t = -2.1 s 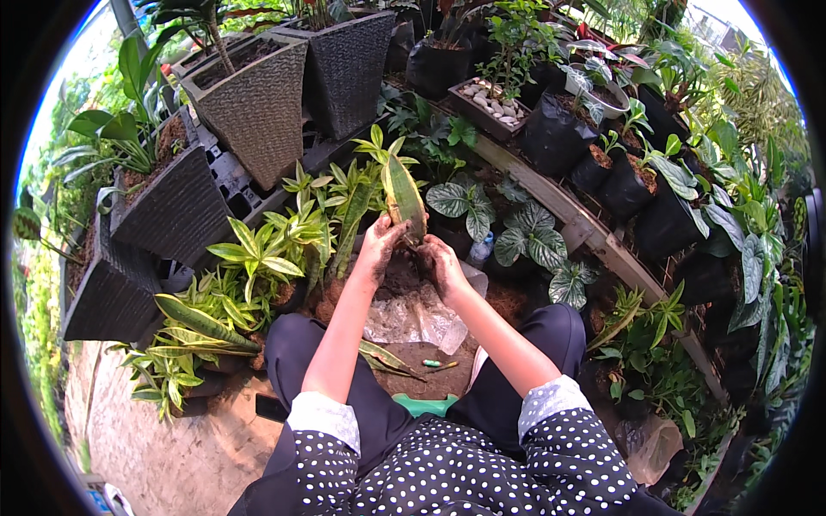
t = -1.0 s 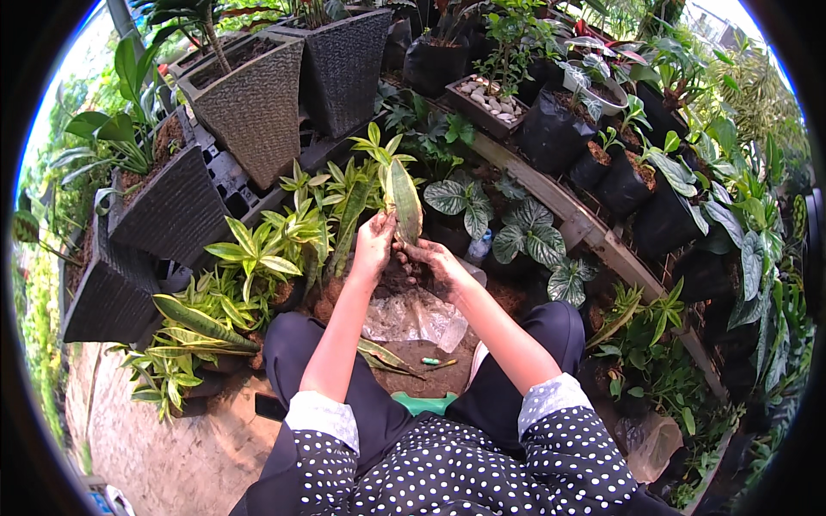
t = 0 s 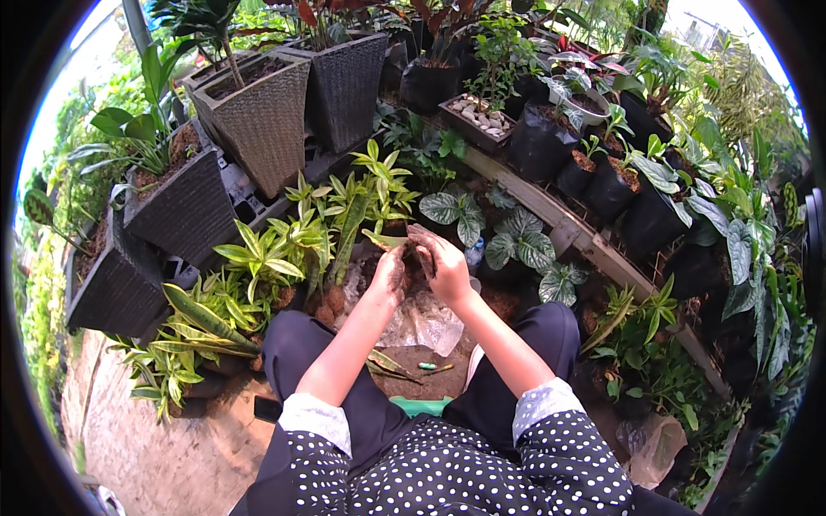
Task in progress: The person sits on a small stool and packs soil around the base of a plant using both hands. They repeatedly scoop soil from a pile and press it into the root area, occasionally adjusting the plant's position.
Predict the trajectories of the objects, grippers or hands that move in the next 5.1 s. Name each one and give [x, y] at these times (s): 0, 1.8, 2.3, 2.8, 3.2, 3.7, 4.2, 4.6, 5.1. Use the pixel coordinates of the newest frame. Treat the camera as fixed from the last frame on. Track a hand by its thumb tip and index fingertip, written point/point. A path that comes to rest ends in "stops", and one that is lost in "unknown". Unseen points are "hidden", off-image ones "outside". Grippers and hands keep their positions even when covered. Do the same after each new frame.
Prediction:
snake plant cutting with soil ball: [392, 244] [394, 214] [404, 222] [400, 229] [404, 227] [405, 229] [393, 245] [389, 245] [375, 232]
left hand: [402, 240]/[415, 236] [403, 226]/[417, 219] [415, 236]/[426, 245] [408, 233]/[419, 223] [408, 231]/[421, 227] [412, 238]/[425, 228] [388, 247]/[406, 242] [388, 248]/[404, 243] [388, 236]/[406, 231]
right hand: [413, 252]/[412, 234] [418, 252]/[405, 246] [436, 230]/[413, 264] [431, 237]/[420, 256] [433, 233]/[413, 262] [437, 232]/[417, 269] [408, 271]/[410, 243] [416, 261]/[409, 241] [444, 236]/[415, 240]

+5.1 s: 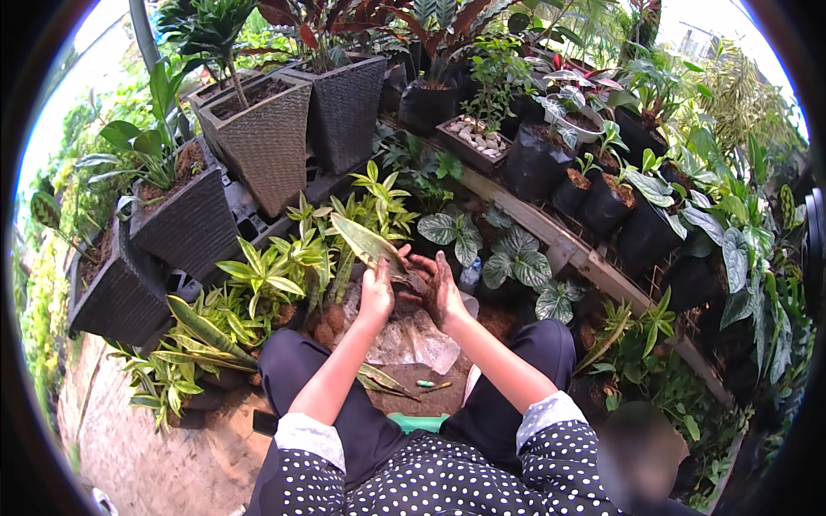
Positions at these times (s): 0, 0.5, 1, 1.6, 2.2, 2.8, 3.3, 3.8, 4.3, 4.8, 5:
snake plant cutting with soil ball: [374, 252] [394, 246] [399, 240] [397, 243] [411, 238] [406, 287] [401, 296] [390, 316] [388, 315] [384, 302] [381, 281]
left hand: [387, 255]/[405, 251] [404, 261]/[416, 250] [409, 253]/[422, 256] [397, 253]/[421, 256] [421, 258]/[428, 268] [414, 296]/[427, 296] [416, 313]/[435, 311] [401, 319]/[417, 319] [397, 323]/[411, 318] [390, 306]/[404, 304] [390, 286]/[403, 286]
right hand: [442, 256]/[413, 259] [433, 255]/[408, 279] [434, 245]/[414, 277] [418, 259]/[397, 287] [444, 253]/[415, 278] [431, 305]/[414, 317] [429, 319]/[414, 328] [417, 335]/[425, 313] [394, 350]/[390, 325] [396, 325]/[403, 304] [403, 298]/[405, 285]

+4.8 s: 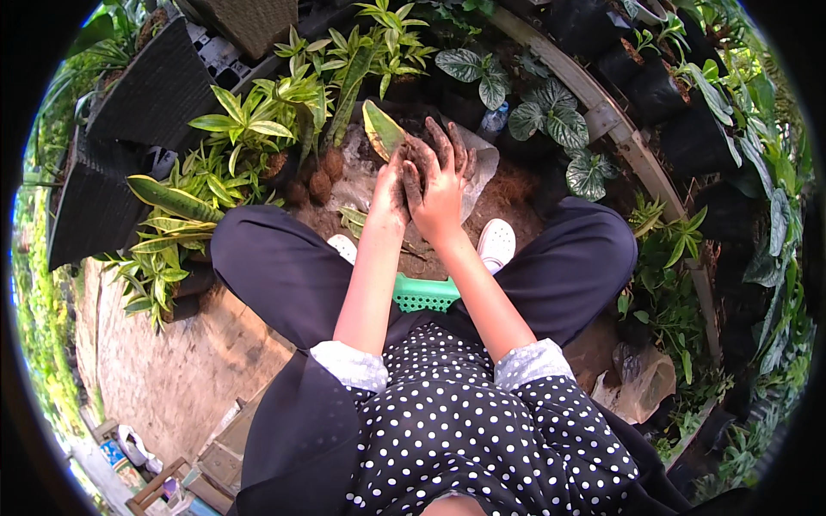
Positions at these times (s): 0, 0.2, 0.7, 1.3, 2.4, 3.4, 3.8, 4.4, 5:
snake plant cutting with soil ball: [388, 138] [387, 114] [384, 111] [359, 135] [374, 130] [382, 126] [389, 139] [381, 161] [380, 164]
left hand: [397, 145]/[414, 143] [397, 121]/[414, 122] [393, 114]/[400, 122] [364, 138]/[375, 145] [380, 134]/[394, 141] [390, 132]/[407, 142] [399, 148]/[414, 159] [382, 163]/[412, 163] [380, 165]/[414, 164]
right hand: [404, 166]/[413, 139] [414, 133]/[417, 118] [428, 116]/[423, 113] [409, 173]/[402, 153] [425, 137]/[424, 139] [448, 130]/[438, 125] [444, 136]/[439, 128] [460, 145]/[444, 142] [445, 160]/[435, 151]

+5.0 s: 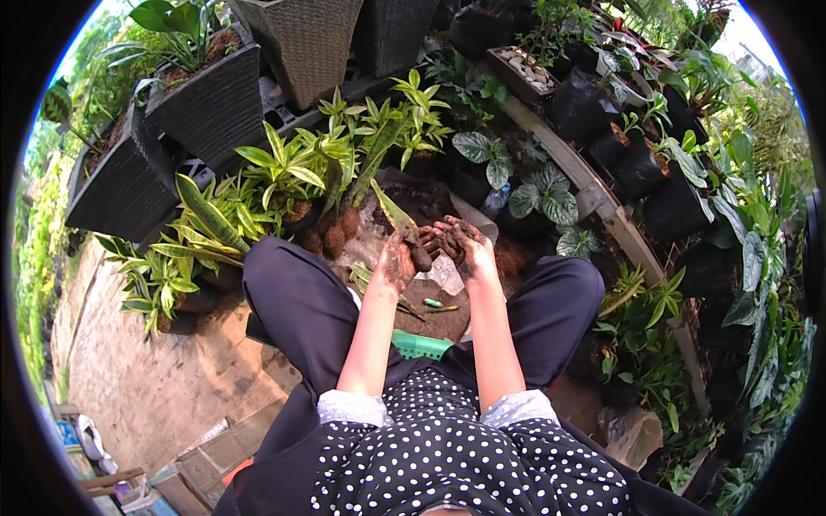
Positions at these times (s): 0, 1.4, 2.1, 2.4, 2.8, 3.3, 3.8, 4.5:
snake plant cutting with soil ball: [401, 223] [389, 218] [395, 220] [398, 220] [391, 220] [399, 208] [395, 207] [418, 208]
left hand: [401, 224]/[429, 228] [395, 223]/[420, 219] [399, 223]/[427, 220] [404, 220]/[426, 217] [405, 221]/[421, 227] [407, 221]/[436, 217] [403, 218]/[436, 225] [409, 219]/[448, 222]
right hand: [457, 225]/[449, 218] [446, 218]/[441, 211] [462, 225]/[453, 217] [464, 227]/[454, 218] [467, 237]/[456, 223] [433, 241]/[439, 223] [423, 263]/[431, 225] [421, 256]/[432, 223]

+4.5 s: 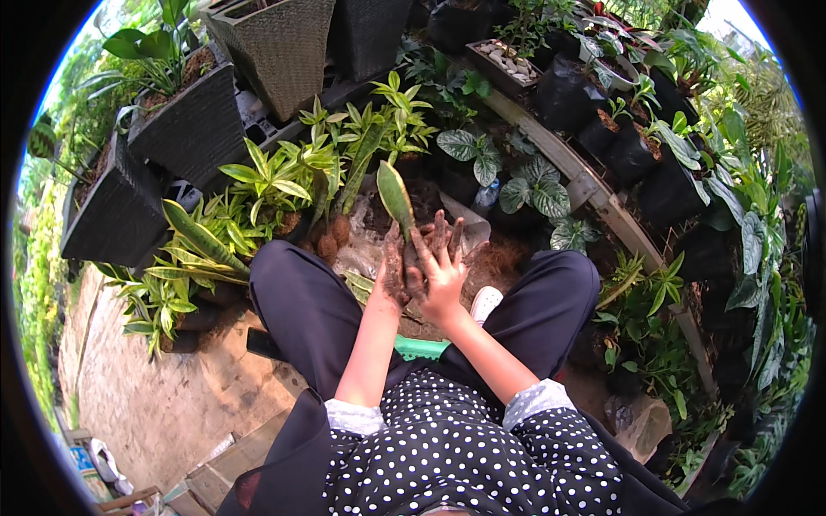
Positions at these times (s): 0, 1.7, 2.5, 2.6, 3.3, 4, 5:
snake plant cutting with soil ball: [400, 214] [408, 202] [393, 202] [392, 201] [401, 200] [404, 205] [398, 189]
left hand: [392, 226]/[433, 225] [412, 217]/[434, 220] [398, 223]/[402, 215] [389, 216]/[394, 219] [400, 213]/[407, 208] [411, 223]/[411, 213] [404, 206]/[433, 209]
right hand: [406, 263]/[414, 229] [437, 237]/[450, 204] [416, 225]/[400, 241] [414, 231]/[398, 239] [471, 217]/[440, 205] [466, 218]/[434, 226] [420, 235]/[441, 195]

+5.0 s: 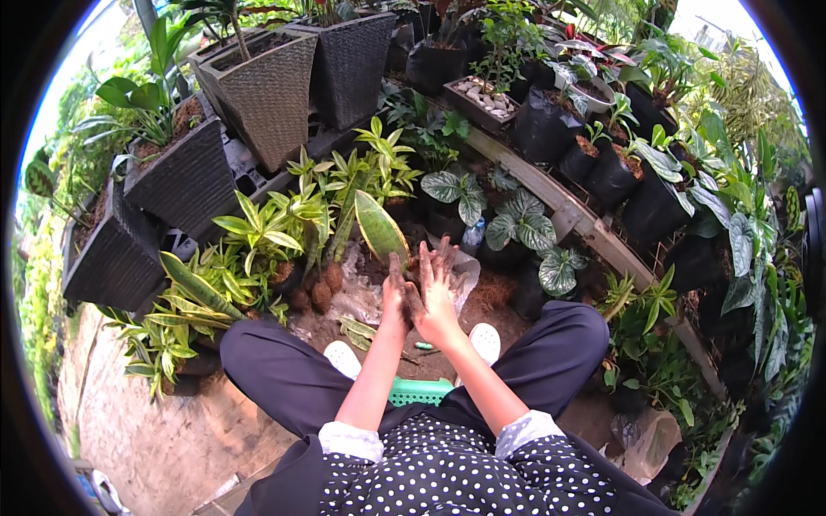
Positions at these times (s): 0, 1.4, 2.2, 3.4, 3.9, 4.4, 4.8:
snake plant cutting with soil ball: [385, 239] [371, 223] [357, 232] [352, 243] [352, 236] [352, 211] [348, 202]
left hand: [391, 255]/[420, 255] [386, 242]/[391, 252] [362, 249]/[372, 250] [351, 258]/[362, 260] [355, 250]/[364, 253] [352, 229]/[368, 232] [349, 225]/[366, 227]
right hand: [407, 282]/[425, 243] [464, 247]/[457, 229] [418, 257]/[420, 253] [376, 261]/[368, 255] [397, 258]/[399, 250] [398, 224]/[399, 226] [406, 216]/[409, 217]

